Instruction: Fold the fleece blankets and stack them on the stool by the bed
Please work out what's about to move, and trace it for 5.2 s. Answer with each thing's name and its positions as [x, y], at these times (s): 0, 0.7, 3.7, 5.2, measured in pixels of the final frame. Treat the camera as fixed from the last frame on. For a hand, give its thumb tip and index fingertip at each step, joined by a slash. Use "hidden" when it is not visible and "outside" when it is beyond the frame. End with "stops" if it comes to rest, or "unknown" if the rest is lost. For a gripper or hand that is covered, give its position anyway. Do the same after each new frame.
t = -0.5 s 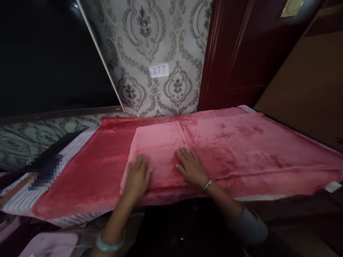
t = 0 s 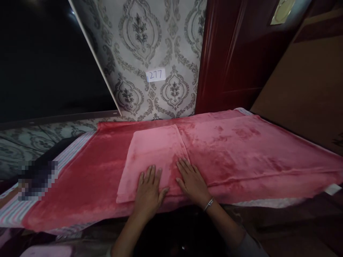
pink fleece blanket: [192, 158] [191, 158] [166, 165] [167, 162]
left hand: [164, 187]/[159, 170] [167, 154]/[167, 142] [113, 148]/[112, 141] unknown
right hand: [177, 178]/[175, 163] [175, 150]/[171, 140] [111, 199]/[106, 185] [189, 174]/[186, 163]

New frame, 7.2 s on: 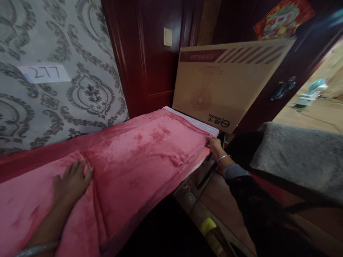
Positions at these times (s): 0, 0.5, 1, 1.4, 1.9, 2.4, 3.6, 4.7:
pink fleece blanket: [105, 193] [104, 193] [101, 187] [98, 196] [107, 193] [102, 198] [96, 198] [99, 194]
left hand: [89, 168]/[83, 162] [87, 170]/[82, 163] [82, 160]/[92, 154] [88, 162]/[96, 161] [116, 151]/[113, 145] [105, 149]/[106, 150] unknown
right hand: [206, 137]/[206, 136] [207, 135]/[207, 137] [186, 124]/[187, 127] [147, 176]/[139, 180] [154, 196]/[134, 185] [146, 212]/[119, 204] [131, 220]/[117, 210] [181, 170]/[176, 158]

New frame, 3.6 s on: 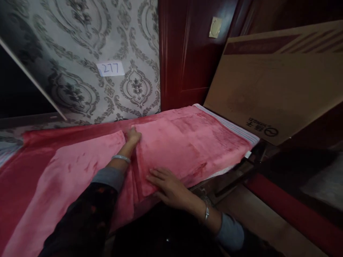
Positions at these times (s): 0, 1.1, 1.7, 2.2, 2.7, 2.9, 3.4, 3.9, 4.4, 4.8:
pink fleece blanket: [134, 166] [134, 165] [135, 159] [144, 155] [143, 157] [138, 160] [135, 167] [134, 167] stops
right hand: [157, 191]/[147, 179] [205, 166]/[200, 154] [201, 165]/[198, 156] [201, 170]/[200, 158] [202, 172]/[201, 159] [203, 169]/[201, 158] [183, 184]/[176, 168] [174, 181]/[160, 172] [176, 161]/[171, 154] [162, 125]/[164, 120]

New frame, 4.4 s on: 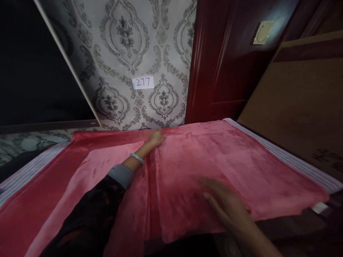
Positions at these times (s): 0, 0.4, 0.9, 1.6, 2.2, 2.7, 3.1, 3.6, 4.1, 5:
pink fleece blanket: [152, 182] [152, 178] [153, 180] [153, 184] [153, 183] [154, 183] [153, 189] [151, 187] [154, 184] [152, 184]
left hand: [164, 137]/[163, 131] [174, 145]/[168, 136] [173, 149]/[164, 141] [184, 165]/[178, 151] [187, 188]/[183, 167] [177, 215]/[180, 194] outside/[139, 220] [126, 249]/[142, 217] [126, 248]/[140, 222] [131, 230]/[139, 211]
right hand: [204, 195]/[197, 181] [187, 140]/[189, 133] [184, 145]/[187, 138] [194, 164]/[193, 153] [206, 177]/[204, 163] [212, 192]/[207, 177] [203, 193]/[199, 180] [152, 179]/[147, 172] [147, 163]/[145, 162] [143, 145]/[141, 141]

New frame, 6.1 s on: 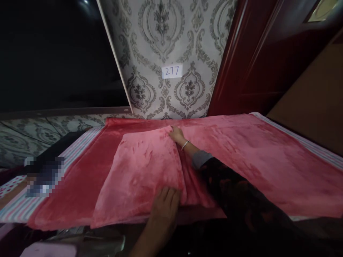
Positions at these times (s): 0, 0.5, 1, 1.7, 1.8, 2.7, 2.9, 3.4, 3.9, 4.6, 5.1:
left hand: [172, 200]/[181, 192] [179, 201]/[186, 189] [184, 203]/[186, 197] [180, 193]/[182, 192] [180, 196]/[184, 194] [164, 175]/[167, 166] [150, 157]/[149, 149] [137, 145]/[132, 139] [135, 143]/[131, 138] [148, 144]/[145, 141] [184, 147]/[183, 141]
right hand: [170, 134]/[169, 127] [168, 138]/[171, 128] [172, 145]/[170, 135] [172, 148]/[170, 137] [172, 148]/[170, 138] [168, 141]/[167, 132] [159, 138]/[161, 130] [159, 142]/[163, 135] [162, 146]/[163, 140] [192, 163]/[191, 151] [213, 159]/[208, 150]

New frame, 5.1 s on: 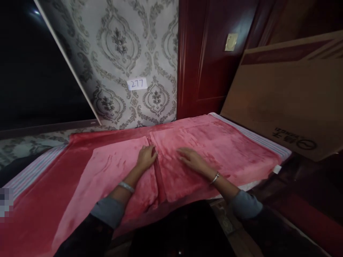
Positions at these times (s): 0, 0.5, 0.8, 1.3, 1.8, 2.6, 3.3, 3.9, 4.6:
left hand: [156, 151]/[155, 147] [158, 153]/[160, 148] [158, 153]/[160, 147] [139, 141]/[139, 141] [141, 139]/[141, 140] [160, 144]/[156, 138] [160, 146]/[156, 137] [159, 149]/[158, 138] [171, 152]/[169, 139]
right hand: [180, 156]/[176, 150] [194, 155]/[194, 147] [195, 155]/[195, 147] [195, 156]/[194, 148] [195, 156]/[195, 148] [201, 154]/[202, 146] [209, 158]/[211, 157] [194, 143]/[194, 137] [181, 137]/[182, 131]

